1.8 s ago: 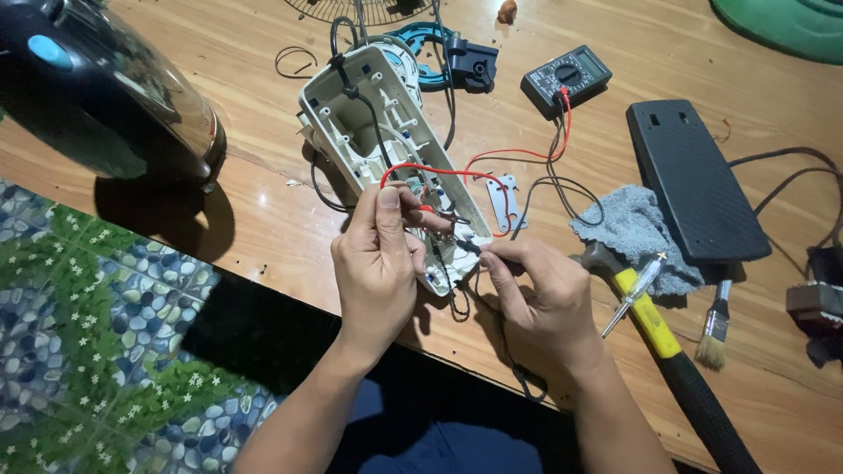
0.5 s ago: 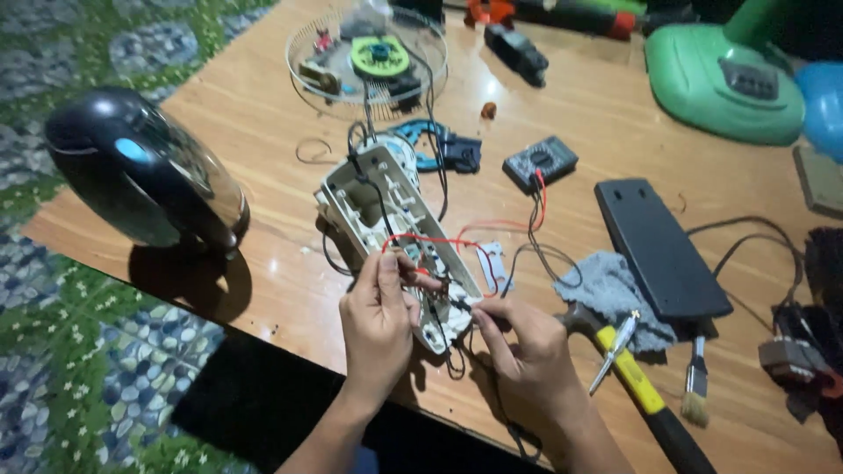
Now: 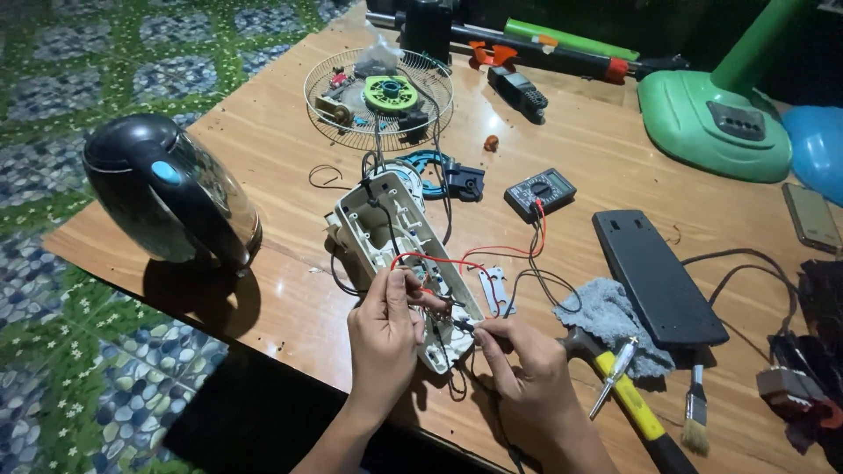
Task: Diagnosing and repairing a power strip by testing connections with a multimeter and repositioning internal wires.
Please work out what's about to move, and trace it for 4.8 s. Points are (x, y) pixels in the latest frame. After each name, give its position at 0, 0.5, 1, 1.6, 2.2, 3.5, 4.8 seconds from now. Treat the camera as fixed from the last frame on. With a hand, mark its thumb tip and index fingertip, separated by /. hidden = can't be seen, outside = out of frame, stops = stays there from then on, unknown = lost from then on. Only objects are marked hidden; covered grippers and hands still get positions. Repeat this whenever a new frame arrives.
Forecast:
right hand: (483, 342)/(479, 333) (485, 340)/(482, 328) (486, 335)/(484, 326) (479, 327)/(477, 328) stops

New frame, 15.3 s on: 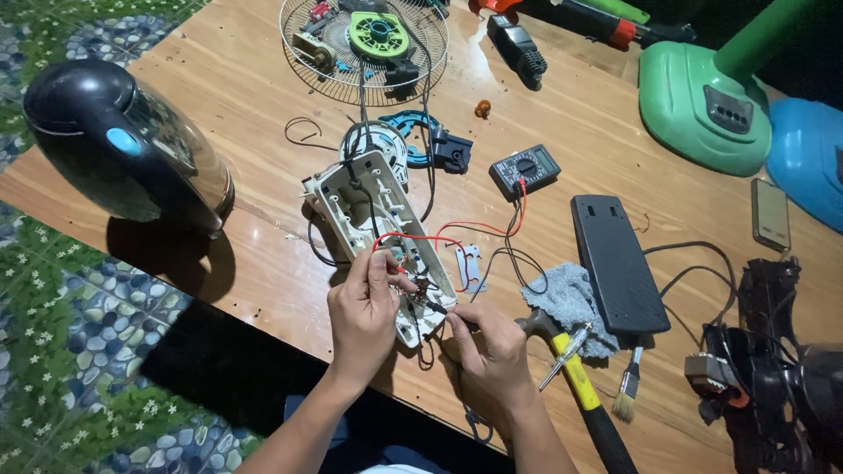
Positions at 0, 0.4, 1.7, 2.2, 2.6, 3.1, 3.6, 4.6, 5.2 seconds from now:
red multimeter probe: (393, 267) (394, 269) (398, 270) (404, 272) (405, 272) (410, 272) (409, 275) (398, 275) (399, 276)
left hand: (387, 259)/(400, 266) (389, 261)/(402, 263) (401, 265)/(409, 242) (404, 264)/(415, 253) (406, 266)/(413, 250) (411, 268)/(416, 265) (408, 269)/(422, 262) (396, 272)/(412, 276) (388, 267)/(413, 278)

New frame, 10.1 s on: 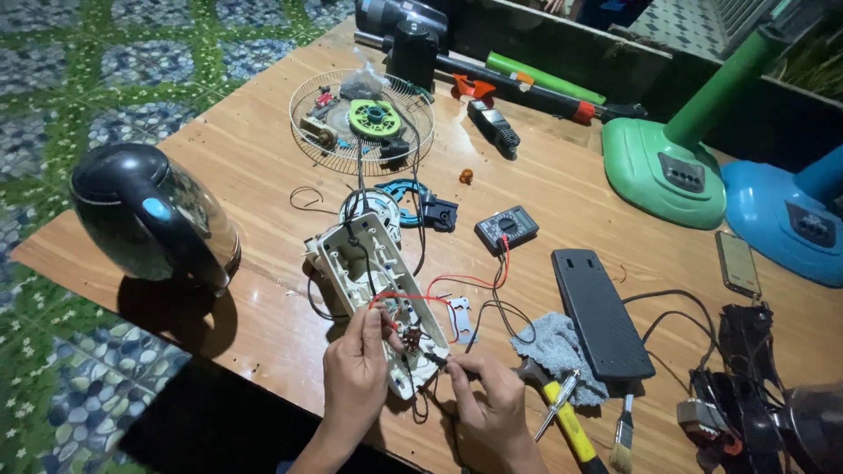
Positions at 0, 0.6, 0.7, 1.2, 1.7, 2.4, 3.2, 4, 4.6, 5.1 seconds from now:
left hand: (379, 317)/(396, 319) (371, 311)/(387, 316) (371, 310)/(389, 314) (375, 310)/(392, 312) (376, 310)/(394, 311) (374, 307)/(391, 307) (379, 303)/(393, 300) (387, 305)/(400, 307) stops
right hand: (453, 368)/(452, 363) (446, 378)/(445, 368) (447, 375)/(446, 365) (447, 374)/(446, 364) (443, 385)/(445, 365) (449, 374)/(450, 365) stops

